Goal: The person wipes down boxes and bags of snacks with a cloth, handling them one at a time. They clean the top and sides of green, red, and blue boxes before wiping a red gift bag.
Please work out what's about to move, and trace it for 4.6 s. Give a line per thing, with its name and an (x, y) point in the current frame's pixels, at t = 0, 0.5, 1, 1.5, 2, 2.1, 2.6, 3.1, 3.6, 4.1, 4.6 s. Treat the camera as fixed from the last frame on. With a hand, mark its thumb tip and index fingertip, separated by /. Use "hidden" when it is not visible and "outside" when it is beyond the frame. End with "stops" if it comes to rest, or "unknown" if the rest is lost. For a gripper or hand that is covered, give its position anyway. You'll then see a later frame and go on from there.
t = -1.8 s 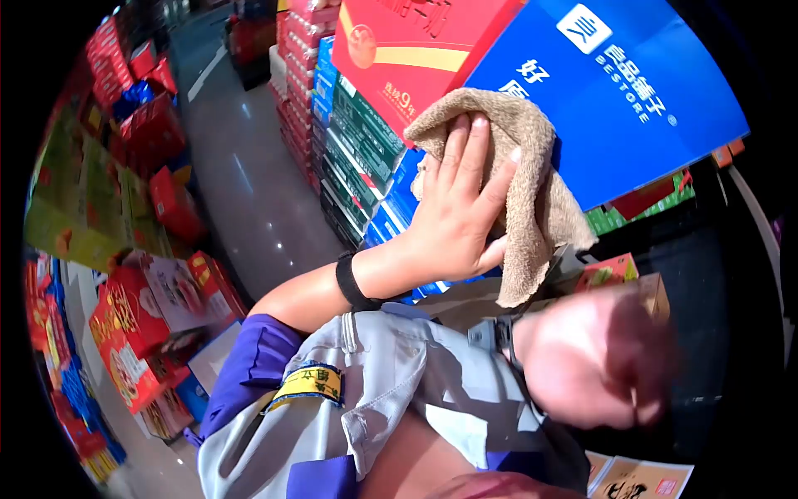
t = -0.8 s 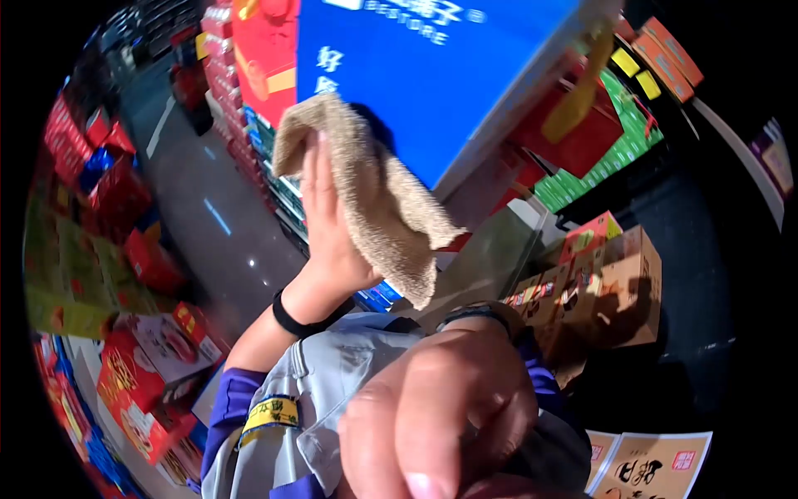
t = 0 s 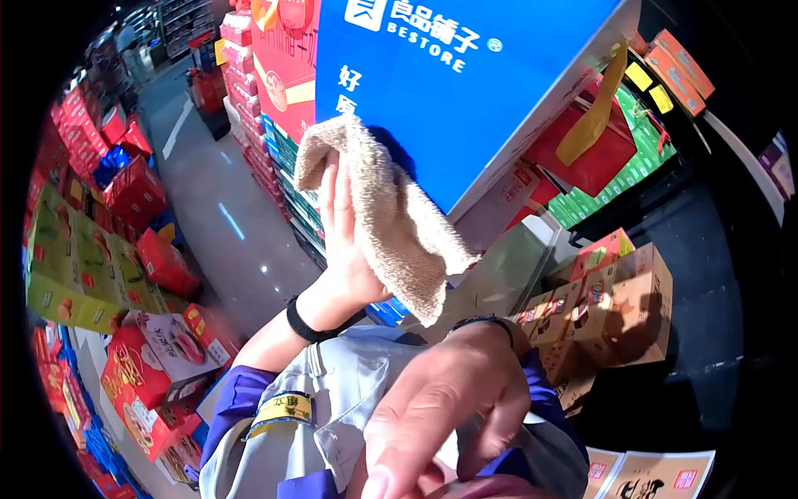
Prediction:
beige cleaning cloth: (387, 210) (379, 176) (325, 156) (347, 144) (323, 198) (321, 179) (297, 162) (302, 122) (314, 82) outside outside
left hand: (422, 238)/(399, 171) (375, 233)/(371, 172) (320, 198)/(319, 157) (334, 185)/(329, 139) (323, 217)/(328, 190) (320, 204)/(330, 181) (291, 180)/(291, 163) (327, 152)/(324, 119) (302, 111)/(314, 82) (276, 12)/outside (268, 4)/outside
right hand: (467, 475)/(338, 477) (359, 243)/(362, 199) (346, 203)/(331, 162) (325, 180)/(318, 149) (303, 222)/(296, 201) (296, 203)/(290, 183) (268, 188)/(261, 163) (296, 157)/(308, 130) (295, 135)/(302, 101) (272, 14)/outside outside

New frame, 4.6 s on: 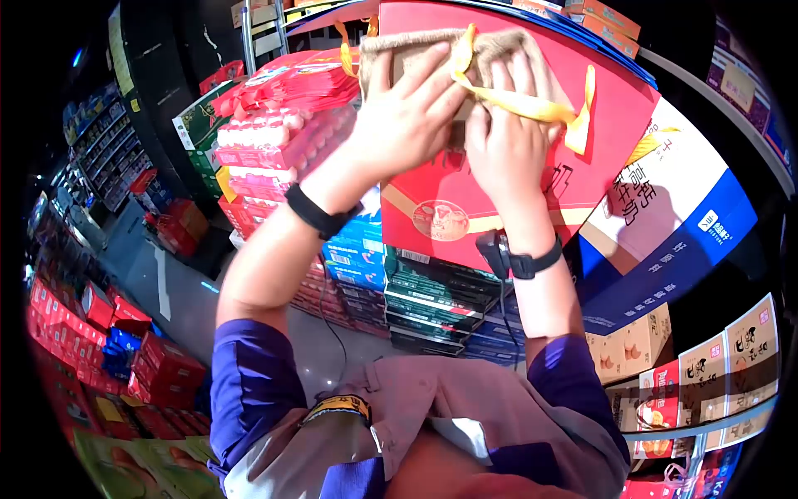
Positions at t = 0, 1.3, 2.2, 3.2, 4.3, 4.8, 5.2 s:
beige cleaning cloth: (461, 69) (485, 245) (431, 213) (383, 222) (396, 218) (412, 145) (426, 229)
left hand: (443, 115)/(466, 78) (461, 267)/(482, 252) (427, 229)/(418, 202) (388, 228)/(383, 216) (383, 223)/(384, 203) (390, 161)/(375, 122) (446, 252)/(450, 220)
right hand: (479, 107)/(492, 63) (493, 269)/(492, 254) (447, 246)/(440, 234) (393, 242)/(375, 230) (408, 237)/(392, 227) (438, 177)/(418, 155) (454, 251)/(451, 247)

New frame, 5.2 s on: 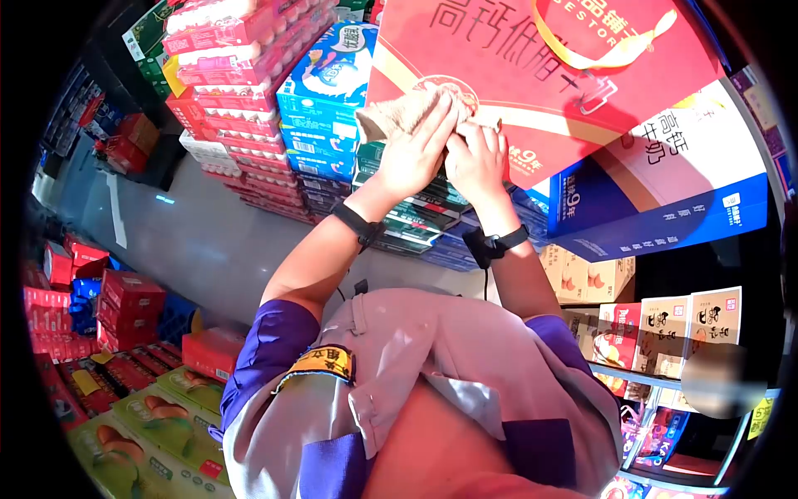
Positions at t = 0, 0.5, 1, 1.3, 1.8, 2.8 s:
beige cleaning cloth: (421, 112) (476, 163) (481, 181) (440, 166) (445, 172) (459, 189)
left hand: (442, 142)/(456, 105) (471, 171)/(485, 156) (474, 195)/(479, 176) (442, 173)/(421, 151) (450, 191)/(437, 164) (474, 210)/(464, 181)
right hand: (451, 143)/(449, 137) (482, 192)/(481, 184) (490, 214)/(487, 192) (453, 198)/(446, 170) (452, 208)/(448, 181) (471, 219)/(469, 193)

